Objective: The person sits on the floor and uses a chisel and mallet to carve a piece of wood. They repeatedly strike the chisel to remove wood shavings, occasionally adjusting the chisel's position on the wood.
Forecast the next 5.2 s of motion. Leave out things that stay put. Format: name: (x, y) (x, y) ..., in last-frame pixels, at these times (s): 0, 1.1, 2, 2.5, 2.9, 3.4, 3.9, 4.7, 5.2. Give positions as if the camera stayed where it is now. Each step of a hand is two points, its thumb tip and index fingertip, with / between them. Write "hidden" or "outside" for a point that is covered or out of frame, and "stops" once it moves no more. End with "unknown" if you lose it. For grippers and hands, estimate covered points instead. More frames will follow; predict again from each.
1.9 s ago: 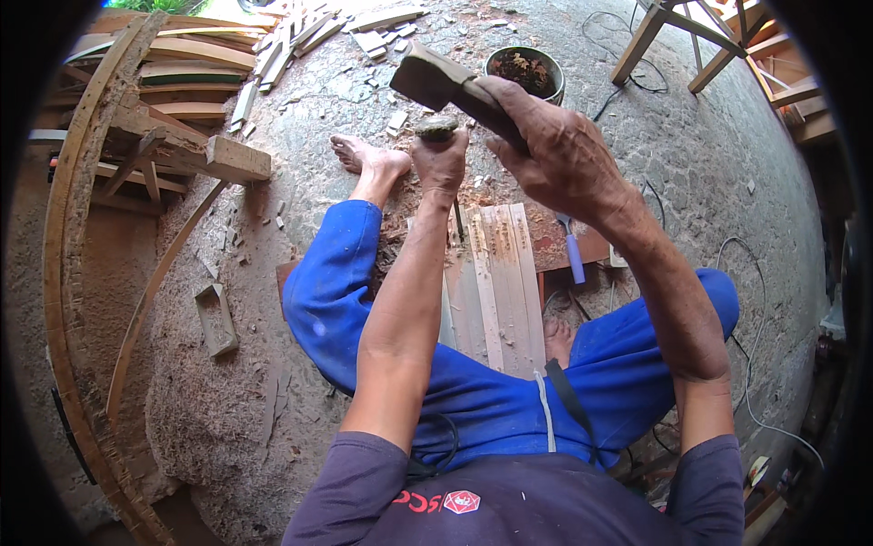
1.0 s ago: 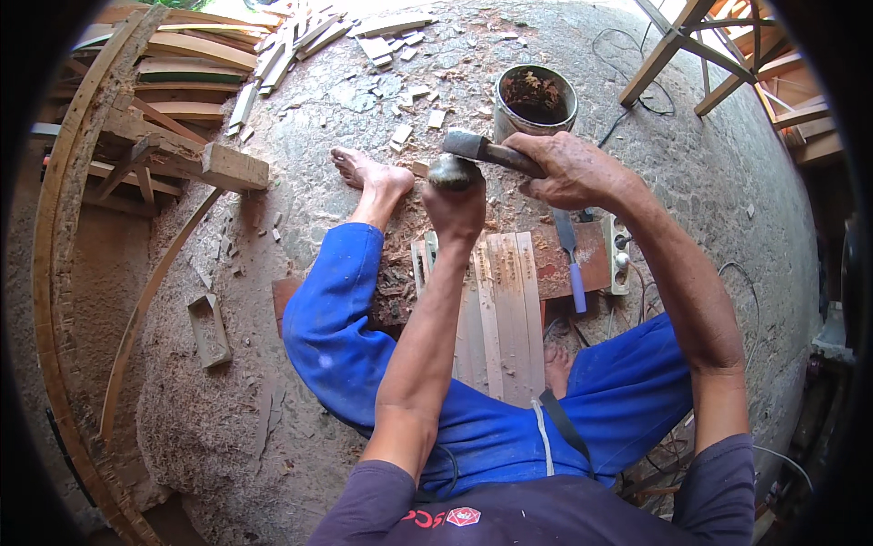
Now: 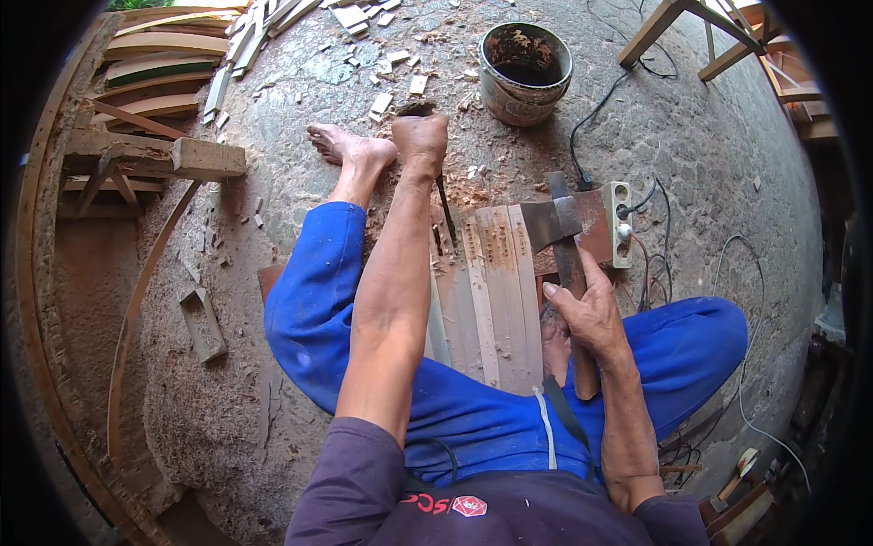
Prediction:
hatchet with wooden handle: (566, 257) (520, 280) (552, 214) (584, 207) (493, 155) (487, 206) (496, 165) (566, 243) (572, 245)
chisel with mushroomed wooden handle: (431, 161) (354, 110) (411, 200) (422, 198) (436, 187) (445, 222) (446, 211) (439, 288) (420, 193)
left hand: (448, 121)/(444, 124) (372, 59)/(370, 70) (436, 165)/(425, 164) (452, 165)/(445, 172) (476, 156)/(465, 158) (491, 187)/(477, 172) (486, 191)/(473, 184) (482, 281)/(458, 278) (444, 156)/(432, 163)
right hand: (553, 287)/(564, 247) (517, 313)/(516, 286) (528, 229)/(535, 204) (555, 269)/(562, 196) (531, 228)/(519, 135) (543, 252)/(514, 196) (552, 224)/(548, 171) (549, 278)/(563, 217) (553, 279)/(564, 228)

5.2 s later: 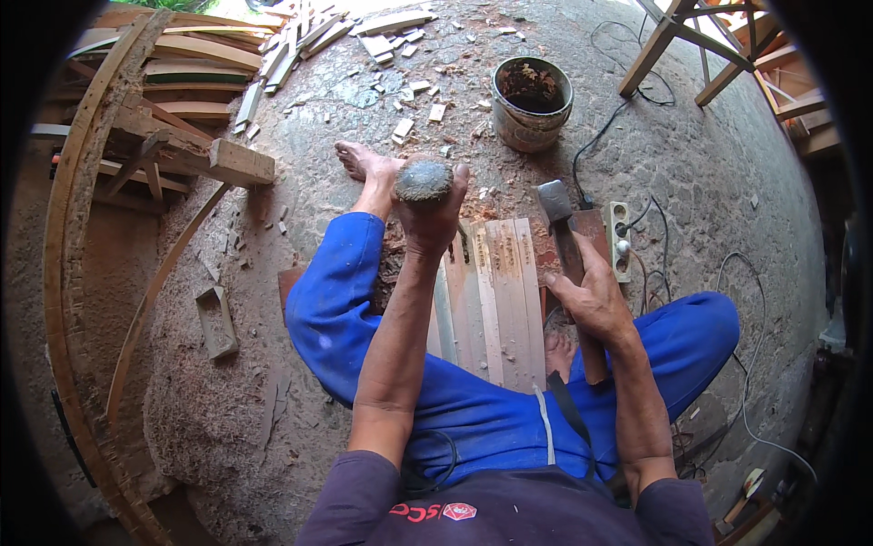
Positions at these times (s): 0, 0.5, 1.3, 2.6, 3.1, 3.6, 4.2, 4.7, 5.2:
hatchet with wooden handle: (566, 246) (521, 243) (461, 132) (503, 316) (535, 164) (544, 254) (535, 261) stops
chisel with mushroomed wooden handle: (432, 202) (449, 225) (453, 175) (347, 122) (347, 126) (433, 82) (412, 98) (450, 183) (464, 217)
left hand: (453, 170)/(443, 176) (487, 217)/(472, 206) (473, 145)/(467, 144) (356, 78)/(345, 80) (344, 70)/(327, 76) (473, 29)/(449, 32) (452, 34)/(432, 38) (489, 150)/(470, 159) (499, 192)/(482, 197)
right hand: (550, 276)/(559, 233) (527, 270)/(532, 212) (509, 142)/(482, 129) (514, 345)/(516, 331) (526, 185)/(530, 177) (531, 245)/(532, 249) (521, 285)/(533, 263) (523, 282)/(522, 260) (523, 281)/(525, 259)

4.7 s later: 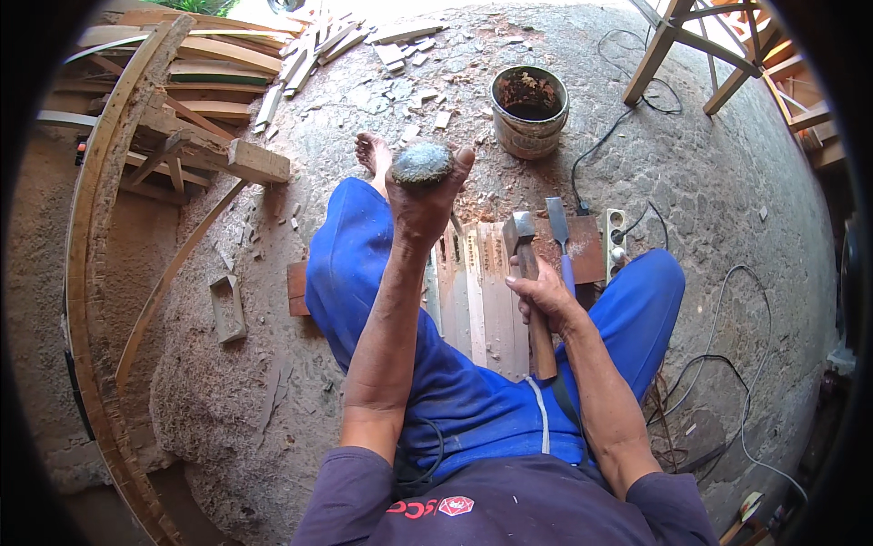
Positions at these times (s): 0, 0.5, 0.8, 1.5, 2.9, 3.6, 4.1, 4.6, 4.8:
hatchet with wooden handle: (527, 262) (528, 263) (528, 264) (533, 257) (491, 228) (530, 289) stops
chisel with mushroomed wooden handle: (431, 184) (448, 217) (441, 216) (459, 217) (455, 239) (457, 197) (455, 196) (469, 196) (441, 206)
left hand: (467, 154)/(451, 163) (482, 194)/(466, 198) (476, 191)/(459, 196) (493, 198)/(476, 201) (496, 212)/(486, 200) (496, 174)/(479, 181) (491, 176)/(476, 183) (499, 180)/(486, 188) (472, 184)/(463, 194)
right hand: (508, 282)/(512, 261) (509, 280)/(515, 261) (507, 281)/(514, 261) (511, 268)/(520, 251) (529, 271)/(519, 238) (513, 313)/(520, 290) stops

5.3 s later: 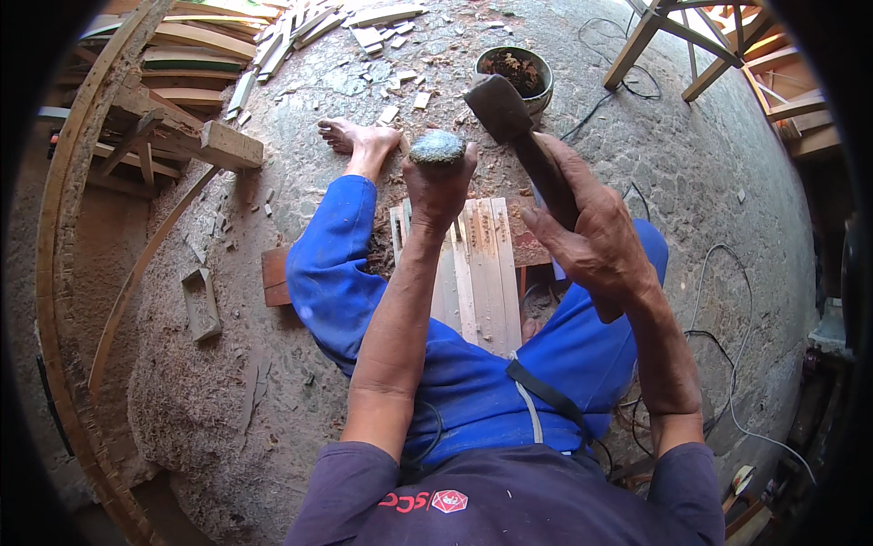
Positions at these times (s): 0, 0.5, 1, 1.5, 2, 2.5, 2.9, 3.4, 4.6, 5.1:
hatchet with wooden handle: (532, 157) (477, 152) (487, 168) (574, 198) (563, 217) (534, 192) (483, 111) (611, 30) (624, 54) (518, 171)
chisel with mushroomed wooden handle: (442, 169) (442, 178) (446, 192) (472, 151) (464, 158) (446, 171) (443, 175) (443, 161) (439, 159) (477, 301)
left hand: (471, 150)/(461, 158) (479, 146)/(465, 130) (488, 165)/(472, 157) (500, 134)/(490, 133) (501, 142)/(485, 148) (481, 151)/(467, 154) (477, 156)/(464, 154) (473, 142)/(463, 153) (463, 130)/(460, 136) (511, 291)/(497, 284)
right hand: (528, 209)/(535, 133) (526, 197)/(497, 142) (529, 201)/(511, 158) (546, 254)/(560, 194) (540, 268)/(551, 212) (536, 243)/(538, 174) (536, 175)/(506, 100) (543, 46)/outside outside (549, 207)/(534, 170)

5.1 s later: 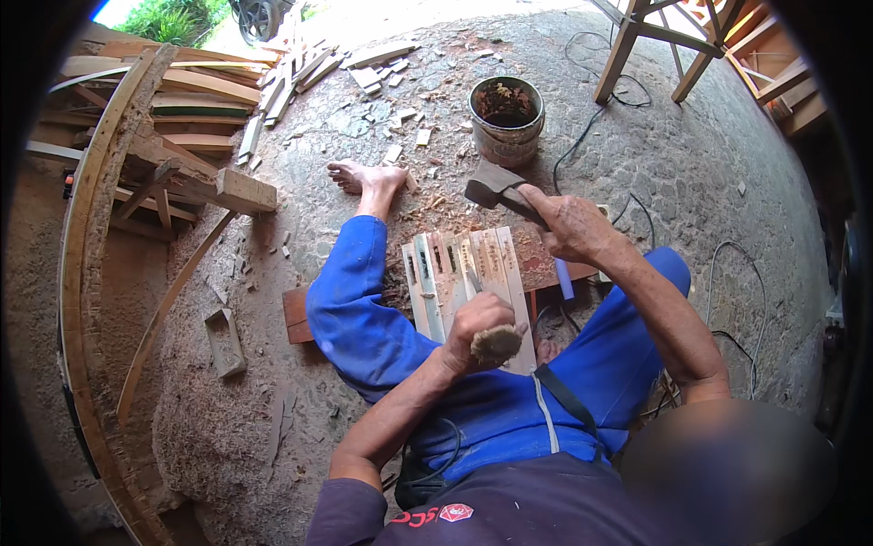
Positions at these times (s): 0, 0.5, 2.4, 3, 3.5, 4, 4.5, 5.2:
hatchet with wooden handle: (516, 201) (515, 302) (496, 246) (485, 235) (533, 288) (540, 318) (529, 298) (528, 295)
chisel with mushroomed wooden handle: (487, 328) (382, 264) (457, 260) (458, 248) (461, 251) (476, 258) (444, 204) (436, 201)
left hand: (518, 315)/(504, 310) (419, 220)/(397, 227) (494, 229)/(481, 216) (489, 223)/(477, 215) (496, 233)/(481, 242) (527, 228)/(500, 234) (481, 178)/(463, 184) (464, 171)/(457, 182)
right hand: (548, 232)/(530, 199) (539, 294)/(532, 286) (530, 283)/(511, 227) (549, 249)/(551, 193) (518, 318)/(523, 287) (519, 330)/(522, 299) (518, 323)/(522, 297) (518, 322)/(521, 304)

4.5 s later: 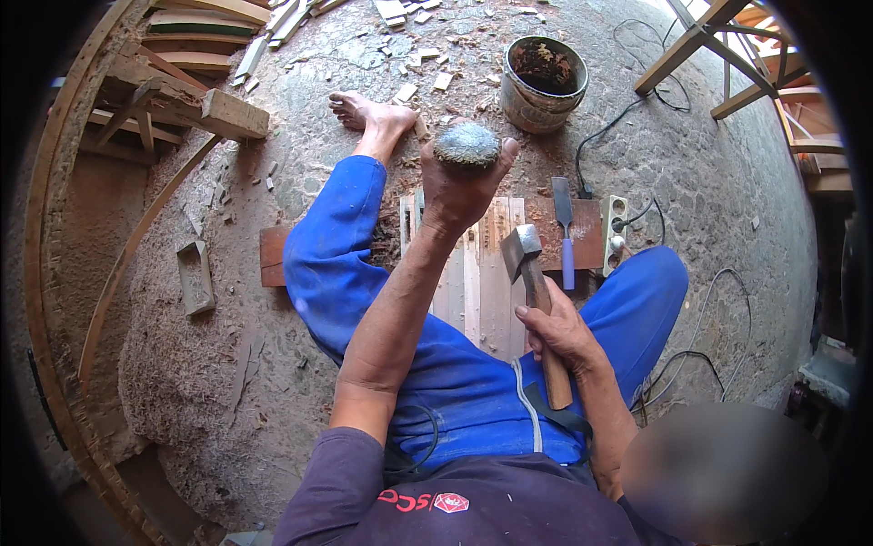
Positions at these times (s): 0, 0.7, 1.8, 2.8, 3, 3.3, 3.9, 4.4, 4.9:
hatchet with wooden handle: (533, 284) (533, 281) (522, 148) (520, 121) (703, 83) (521, 194) (523, 192) (530, 267) (531, 259)
chisel with mushroomed wooden handle: (465, 164) (454, 158) (468, 176) (462, 152) (462, 168) (479, 218) (477, 224) (482, 298) (474, 165)
left hand: (516, 144)/(491, 146) (496, 131)/(484, 141) (515, 157)/(500, 139) (501, 138)/(493, 134) (499, 150)/(488, 161) (524, 188)/(504, 156) (513, 193)/(501, 179) (517, 286)/(502, 281) (525, 151)/(502, 143)
right hand: (518, 310)/(524, 280) (518, 310)/(523, 287) (567, 212)/(551, 140) (568, 194)/(543, 112) (631, 58)/outside (570, 230)/(548, 174) (562, 244)/(541, 183) (513, 291)/(520, 258) (512, 281)/(519, 263)

